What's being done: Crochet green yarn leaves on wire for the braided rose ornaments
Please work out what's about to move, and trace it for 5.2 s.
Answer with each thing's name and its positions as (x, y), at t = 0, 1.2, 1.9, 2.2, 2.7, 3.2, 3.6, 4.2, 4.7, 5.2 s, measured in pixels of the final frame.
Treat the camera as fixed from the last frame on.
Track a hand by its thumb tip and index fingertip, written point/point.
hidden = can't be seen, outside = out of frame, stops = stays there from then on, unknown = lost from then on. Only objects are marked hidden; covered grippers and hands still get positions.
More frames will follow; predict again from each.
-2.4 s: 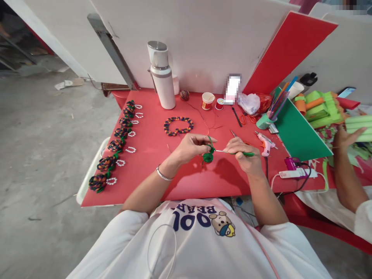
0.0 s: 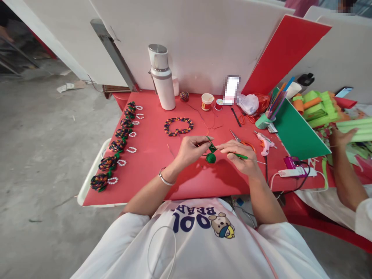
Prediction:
green-handled crochet hook: (239, 156) (222, 161) (234, 161) (233, 151) (229, 162) (237, 163) (242, 161) (226, 162) (242, 159) (235, 153)
left hand: (210, 144)/(214, 141) (212, 142)/(212, 137) (209, 148)/(211, 141) (215, 149)/(218, 142) (220, 147)/(218, 137) (214, 149)/(216, 141) (210, 150)/(215, 142) (221, 149)/(218, 134) (210, 151)/(215, 138) (216, 150)/(219, 139)
right hand: (227, 156)/(220, 154) (211, 156)/(209, 150) (222, 156)/(216, 155) (231, 149)/(223, 147) (220, 156)/(218, 149) (224, 161)/(220, 154) (228, 162)/(224, 156) (217, 156)/(216, 150) (226, 161)/(222, 154) (236, 152)/(223, 149)

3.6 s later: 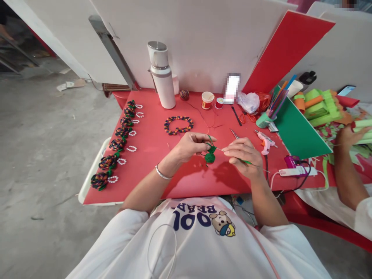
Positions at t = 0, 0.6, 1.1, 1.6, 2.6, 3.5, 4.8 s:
green-handled crochet hook: (242, 160) (226, 161) (242, 158) (236, 152) (235, 161) (237, 146) (247, 152)
green crocheted leaf on wire: (212, 149) (217, 147) (211, 147) (215, 149) (220, 149) (219, 148) (220, 152)
left hand: (211, 149)/(215, 141) (221, 148)/(219, 133) (210, 150)/(215, 137) (216, 149)/(219, 138) (220, 150)/(218, 135) (218, 146)/(219, 141) (221, 152)/(221, 142)
right hand: (228, 161)/(224, 155) (217, 155)/(216, 149) (226, 160)/(222, 153) (236, 151)/(223, 148) (225, 154)/(222, 148) (234, 143)/(227, 144) (237, 151)/(229, 153)

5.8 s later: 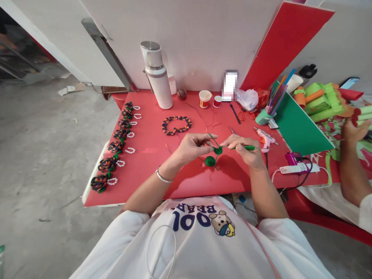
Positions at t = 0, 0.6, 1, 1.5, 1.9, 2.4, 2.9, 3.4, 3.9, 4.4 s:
green-handled crochet hook: (245, 146) (243, 149) (230, 159) (222, 164) (235, 156) (228, 151) (230, 155) (230, 157) (228, 160) (224, 160)
green crocheted leaf on wire: (218, 150) (216, 147) (213, 142) (214, 143) (208, 147) (213, 140) (214, 143) (214, 147) (214, 144) (217, 142)
right hand: (236, 146)/(229, 149) (230, 148)/(224, 150) (217, 154)/(214, 150) (212, 155)/(211, 149) (222, 154)/(216, 153) (221, 150)/(215, 146) (221, 152)/(216, 147) (220, 155)/(216, 149) (218, 154)/(215, 148) (215, 151)/(215, 144)

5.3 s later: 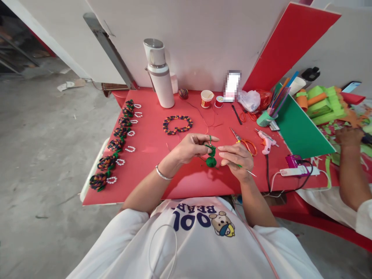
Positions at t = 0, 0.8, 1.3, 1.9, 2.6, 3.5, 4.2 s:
green-handled crochet hook: (235, 164) (245, 161) (243, 152) (243, 155) (235, 149) stops
green crocheted leaf on wire: (212, 150) (209, 152) (208, 152) (205, 150) (215, 145) (212, 142) (214, 142)
left hand: (212, 152)/(219, 141) (208, 154)/(219, 147) (206, 155)/(220, 148) (204, 152)/(217, 148) (218, 148)/(220, 139) (215, 142)/(215, 138) (217, 142)/(217, 139)
right hand: (221, 161)/(218, 156) (226, 163)/(222, 157) (230, 152)/(224, 152) (225, 158)/(221, 156) (228, 145)/(223, 143) (237, 142)/(230, 143) (231, 145)/(227, 142)

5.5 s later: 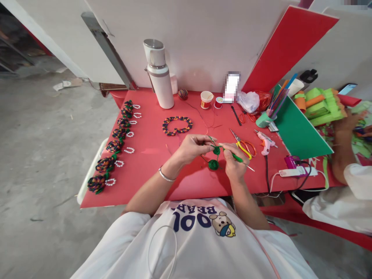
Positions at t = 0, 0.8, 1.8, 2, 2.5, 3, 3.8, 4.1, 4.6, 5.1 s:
green-handled crochet hook: (235, 157) (243, 151) (233, 159) (230, 160) (226, 163) (231, 163) (220, 162) (224, 160) (235, 162) (234, 160)
left hand: (217, 148)/(216, 141) (215, 147)/(216, 142) (212, 145)/(213, 138) (213, 145)/(213, 137) (216, 142)/(214, 136) (212, 145)/(212, 138) (216, 146)/(212, 125) (213, 150)/(216, 133) (212, 149)/(215, 137) (217, 149)/(221, 138)
right hand: (225, 150)/(222, 148) (234, 148)/(227, 149) (222, 153)/(215, 151) (219, 153)/(213, 150) (216, 154)/(212, 149) (217, 156)/(212, 152) (212, 154)/(210, 148) (212, 157)/(209, 156) (223, 158)/(218, 157) (226, 156)/(220, 152)

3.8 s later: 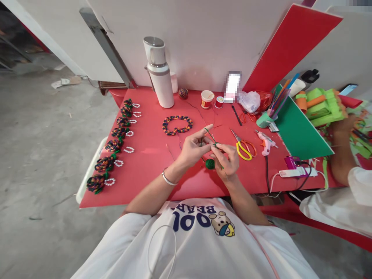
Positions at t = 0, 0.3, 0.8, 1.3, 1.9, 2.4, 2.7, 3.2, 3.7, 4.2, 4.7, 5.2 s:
green-handled crochet hook: (221, 163) (225, 161) (236, 163) (235, 160) (227, 163) (235, 165) (238, 167) (242, 169) (243, 170) (240, 170) (242, 169) (247, 166)
green crocheted leaf on wire: (216, 145) (216, 152) (214, 151) (219, 150) (220, 147) (216, 152) (212, 154) (213, 153) (216, 154) (217, 151) (215, 153) (215, 155)
left hand: (217, 146)/(213, 125) (213, 150)/(217, 134) (213, 149)/(216, 137) (218, 150)/(221, 138) (222, 147)/(220, 136) (215, 150)/(218, 141) (213, 152)/(217, 144) (215, 153)/(221, 145) (220, 156)/(224, 144) (219, 153)/(224, 139) (218, 154)/(222, 139) (217, 156)/(224, 144)
right hand: (212, 154)/(210, 148) (213, 157)/(210, 157) (224, 159)/(218, 158) (227, 156)/(221, 152) (219, 157)/(219, 151) (222, 163)/(221, 156) (222, 166)/(221, 159) (225, 167)/(223, 162) (226, 167)/(224, 162) (224, 164)/(223, 159) (224, 165)/(224, 160) (234, 163)/(231, 159)

